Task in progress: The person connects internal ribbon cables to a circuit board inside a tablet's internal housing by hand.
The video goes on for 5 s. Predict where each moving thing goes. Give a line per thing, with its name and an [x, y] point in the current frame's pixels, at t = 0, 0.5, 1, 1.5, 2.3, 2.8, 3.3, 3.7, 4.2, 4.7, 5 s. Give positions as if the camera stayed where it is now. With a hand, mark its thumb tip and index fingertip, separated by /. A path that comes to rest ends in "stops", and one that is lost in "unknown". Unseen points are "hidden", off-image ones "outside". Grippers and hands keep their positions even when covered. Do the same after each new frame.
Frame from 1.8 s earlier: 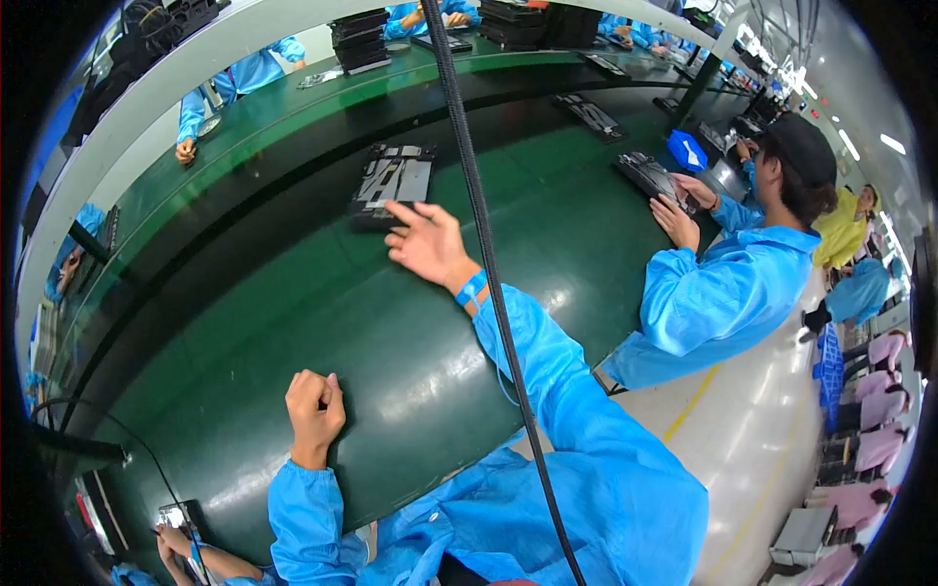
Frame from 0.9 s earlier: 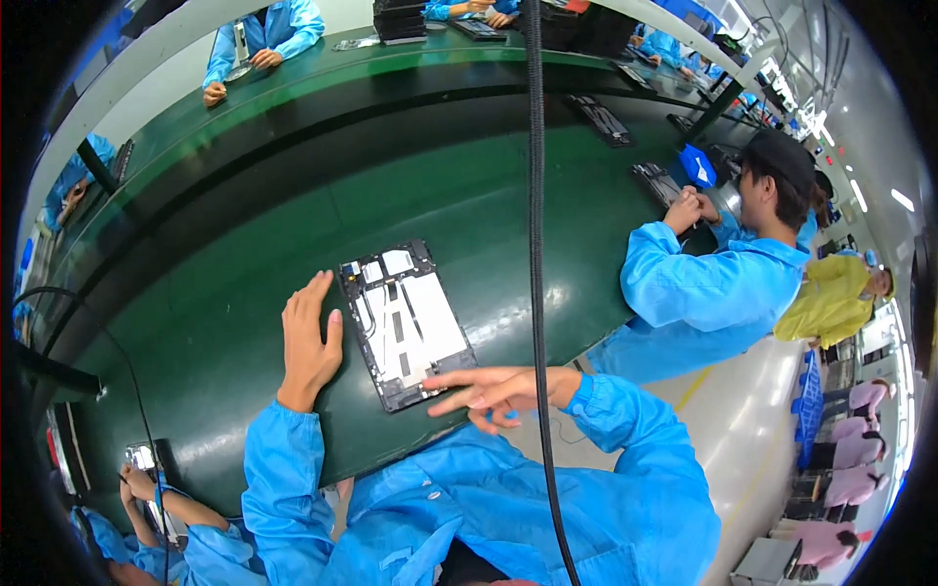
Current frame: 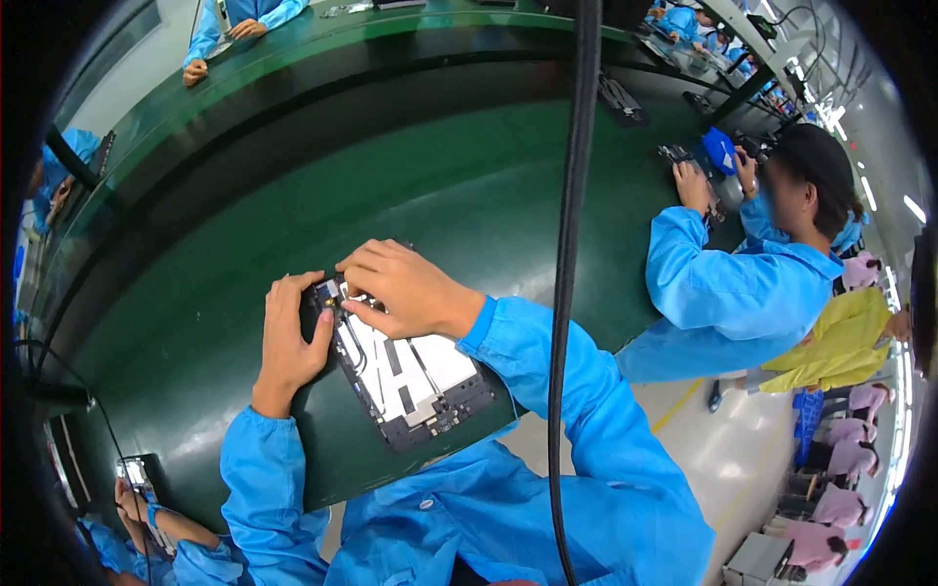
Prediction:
left hand: [328, 314]/[319, 276] [324, 329]/[321, 276] [332, 347]/[328, 276] [333, 347]/[340, 275] [335, 348]/[343, 273] [342, 347]/[355, 272] [342, 349]/[357, 274] [344, 346]/[359, 273] [341, 338]/[347, 264] [341, 339]/[344, 265] [338, 335]/[338, 279]
right hand: [352, 307]/[356, 290] [363, 308]/[366, 293] [360, 315]/[357, 300] [364, 314]/[364, 303] [366, 309]/[368, 300] [375, 313]/[379, 307] [374, 315]/[376, 309] [369, 314]/[369, 308] [380, 302]/[381, 299] [387, 324]/[383, 321] [396, 333]/[394, 327]

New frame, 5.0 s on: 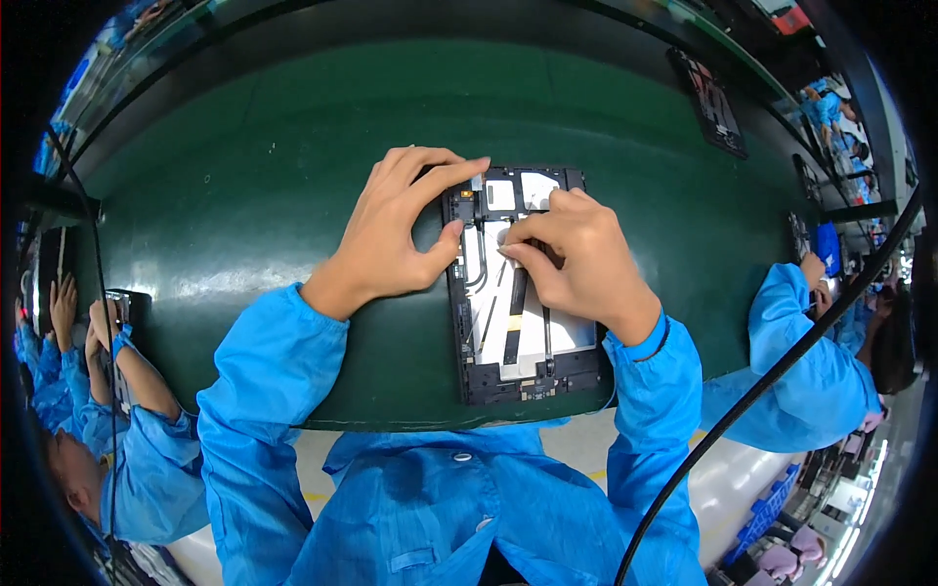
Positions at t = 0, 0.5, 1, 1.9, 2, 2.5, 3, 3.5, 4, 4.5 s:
left hand: [447, 228]/[484, 163] [438, 252]/[453, 229] [453, 260]/[466, 236] [440, 254]/[454, 233] [446, 261]/[458, 233] [458, 260]/[465, 232] [433, 236]/[446, 218] [453, 261]/[488, 238] [499, 268]/[548, 262] [495, 278]/[540, 269]
right hand: [518, 255]/[519, 248] [525, 249]/[529, 245] [538, 235]/[547, 230] [565, 238]/[577, 234] [566, 234]/[576, 232] [564, 219]/[566, 217] [565, 232]/[575, 228] [565, 226]/[572, 222] [567, 214]/[574, 212] [571, 221]/[581, 219]

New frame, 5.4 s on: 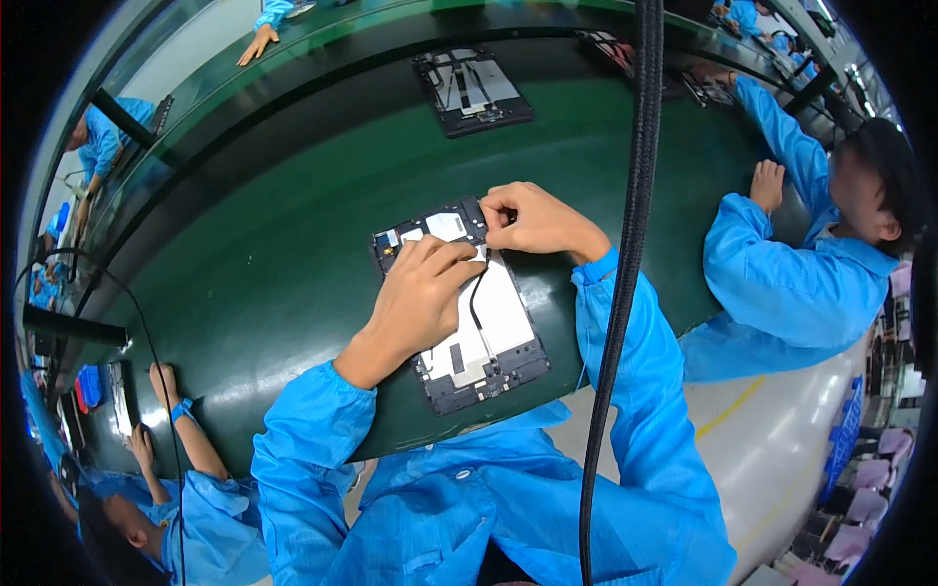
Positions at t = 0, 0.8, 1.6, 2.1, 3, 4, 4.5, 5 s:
left hand: [453, 284]/[477, 267] [452, 291]/[477, 267] [453, 296]/[476, 269] [452, 285]/[473, 269] [452, 287]/[458, 279] [447, 286]/[469, 257] [450, 279]/[470, 250] [441, 277]/[460, 260]
right hand: [493, 241]/[508, 232] [490, 243]/[504, 236] [494, 246]/[508, 238] [494, 248]/[509, 239] [459, 232]/[464, 225] [446, 233]/[447, 224] stops

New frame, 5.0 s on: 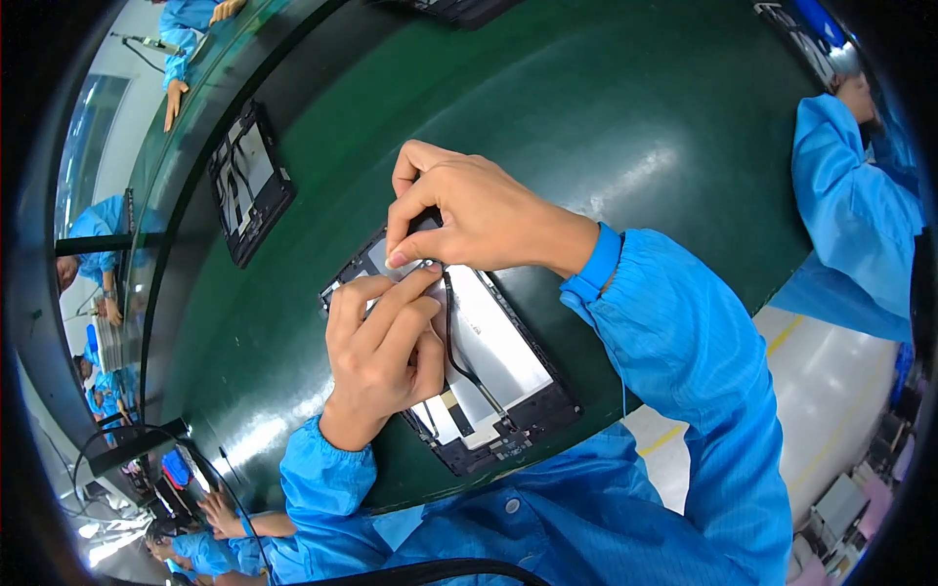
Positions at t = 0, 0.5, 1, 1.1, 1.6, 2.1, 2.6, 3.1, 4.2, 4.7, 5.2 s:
open black tablet housing with ribbon cables: [447, 347] [455, 340] [455, 329] [453, 334] [462, 338] [490, 273] [459, 307] [444, 302] [422, 299] [419, 296] [414, 297]
left hand: [416, 327]/[429, 304] [426, 314]/[440, 293] [441, 317]/[442, 299] [442, 320]/[444, 302] [447, 312]/[452, 297] [387, 305]/[400, 290] [424, 416]/[424, 389] [414, 396]/[412, 382] [380, 369]/[377, 343] [373, 360]/[371, 337] [364, 354]/[364, 336]
right hand: [402, 262]/[403, 247] [409, 248]/[397, 231] [455, 239]/[401, 218] [444, 238]/[400, 222] [438, 230]/[411, 219] [494, 233]/[472, 230] [452, 334]/[435, 332] [432, 317]/[409, 318] [382, 307]/[376, 300] [378, 306]/[373, 299] [371, 312]/[366, 301]

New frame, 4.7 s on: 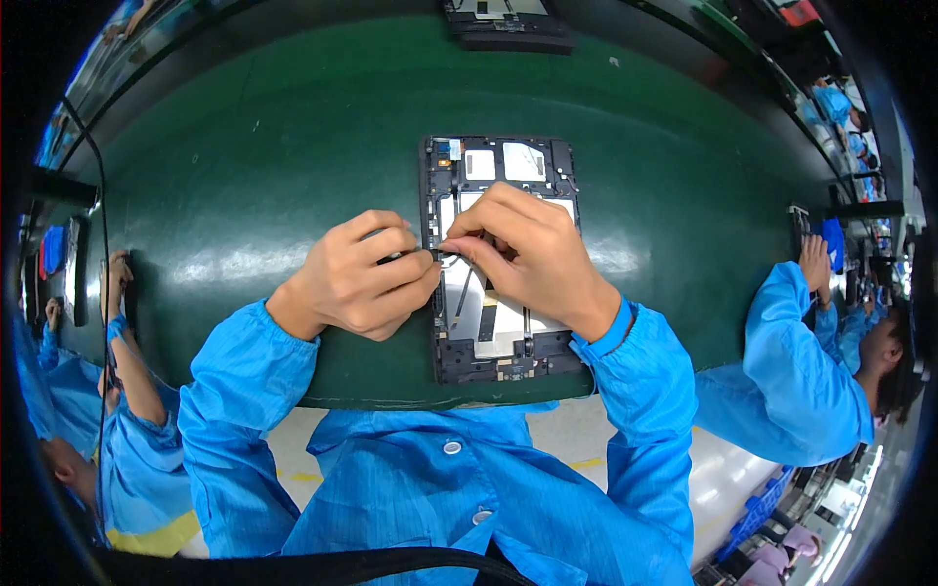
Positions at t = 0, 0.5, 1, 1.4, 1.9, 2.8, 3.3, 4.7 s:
left hand: [408, 292]/[429, 270] [405, 281]/[423, 264] [404, 277]/[416, 267] [406, 276]/[421, 257] [406, 260]/[419, 244] [401, 247]/[417, 226] [399, 273]/[418, 251] [403, 235]/[418, 216]
right hand: [458, 246]/[461, 236] [446, 246]/[454, 234] [451, 241]/[449, 232] [461, 228]/[453, 221] [458, 227]/[449, 220] [463, 212]/[453, 200] [464, 210]/[448, 197] [460, 187]/[449, 171]

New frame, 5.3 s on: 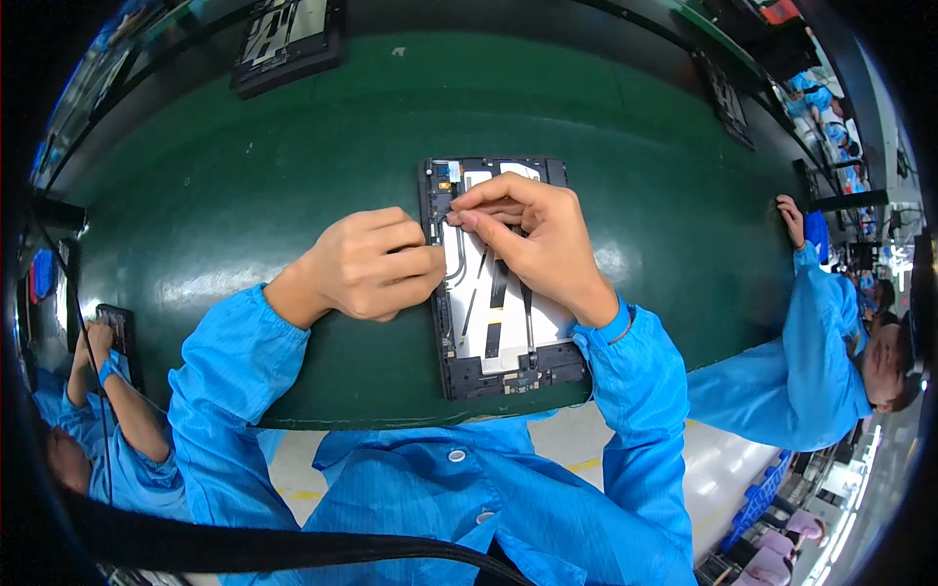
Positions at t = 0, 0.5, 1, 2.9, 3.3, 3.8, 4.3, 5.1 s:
left hand: [413, 288]/[429, 268] [409, 281]/[430, 261] [407, 282]/[426, 265] [398, 248]/[430, 214] [397, 246]/[433, 209] [401, 235]/[435, 213] [404, 237]/[436, 214] [410, 234]/[432, 217]

